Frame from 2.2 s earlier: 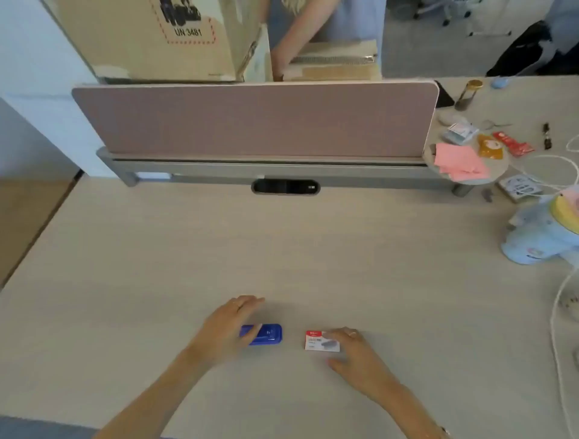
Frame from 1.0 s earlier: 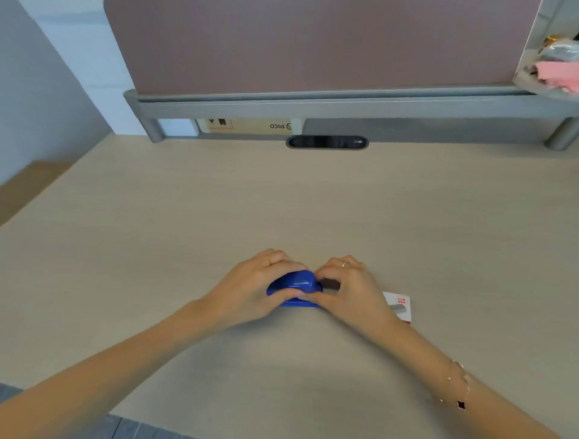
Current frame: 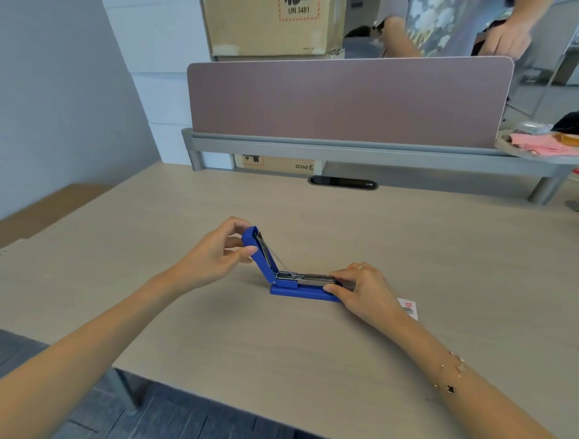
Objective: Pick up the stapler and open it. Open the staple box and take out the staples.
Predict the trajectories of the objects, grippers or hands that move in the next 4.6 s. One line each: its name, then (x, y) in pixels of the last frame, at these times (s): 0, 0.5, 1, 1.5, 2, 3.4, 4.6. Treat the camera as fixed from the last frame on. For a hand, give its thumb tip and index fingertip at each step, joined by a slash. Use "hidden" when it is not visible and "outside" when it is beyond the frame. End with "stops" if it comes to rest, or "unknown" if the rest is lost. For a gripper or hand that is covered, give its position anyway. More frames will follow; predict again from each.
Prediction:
blue stapler: (291, 281) (272, 280) (295, 301) stops
red and white staple box: (407, 310) (407, 310) (407, 310) (397, 310) (403, 311) (431, 322) (452, 378)
left hand: (253, 246)/(254, 235) (235, 276)/(232, 267) (271, 275)/(270, 251) (377, 317)/(372, 291) (384, 315)/(377, 295) (373, 300)/(374, 290) (353, 254)/(357, 260)
right hand: (326, 281)/(323, 280) (326, 282)/(325, 285) (349, 286)/(353, 265) (398, 324)/(411, 292) (406, 319)/(410, 298) (416, 319)/(420, 299) (363, 276)/(370, 268)

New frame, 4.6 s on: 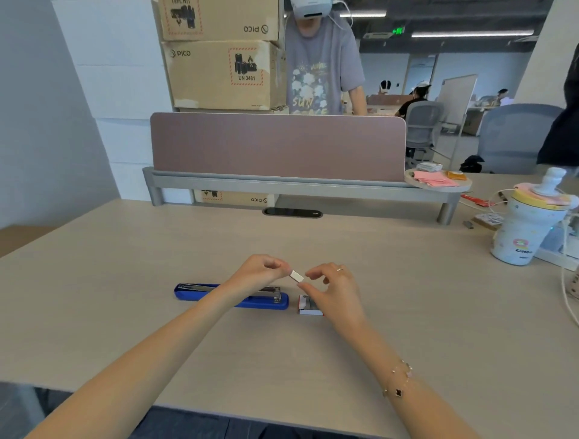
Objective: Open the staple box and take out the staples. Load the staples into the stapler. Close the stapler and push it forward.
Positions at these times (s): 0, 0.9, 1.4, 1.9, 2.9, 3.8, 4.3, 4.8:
blue stapler: (242, 297) (242, 297) (242, 297) (220, 289) (236, 288) (250, 290) stops
strip of silver staples: (297, 276) (270, 288) (272, 290) hidden hidden hidden hidden hidden
left hand: (292, 265)/(296, 269) (267, 291)/(265, 289) (267, 290)/(269, 286) (190, 303)/(194, 281) (243, 262)/(246, 245) (251, 294)/(258, 285) (252, 296)/(258, 287) (250, 293)/(258, 281)
right hand: (300, 281)/(306, 275) (276, 286)/(275, 285) (275, 289)/(278, 288) (278, 304)/(280, 294) (274, 303)/(277, 292) (268, 287)/(274, 267) (271, 287)/(273, 280) (270, 290)/(273, 281)

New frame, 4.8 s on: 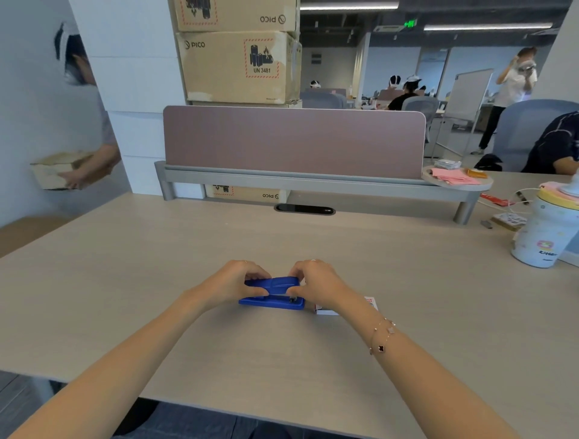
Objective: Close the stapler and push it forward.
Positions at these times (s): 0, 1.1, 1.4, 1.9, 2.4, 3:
blue stapler: (272, 292) (276, 276) (303, 246) (326, 217) (332, 210) (330, 213)
left hand: (266, 291)/(273, 280) (257, 283)/(264, 271) (286, 252)/(293, 242) (312, 222)/(317, 215) (320, 215)/(322, 211) (319, 217)/(321, 211)
right hand: (287, 289)/(289, 279) (292, 285)/(300, 276) (318, 256)/(322, 248) (338, 227)/(342, 221) (342, 219)/(345, 213) (340, 221)/(345, 217)

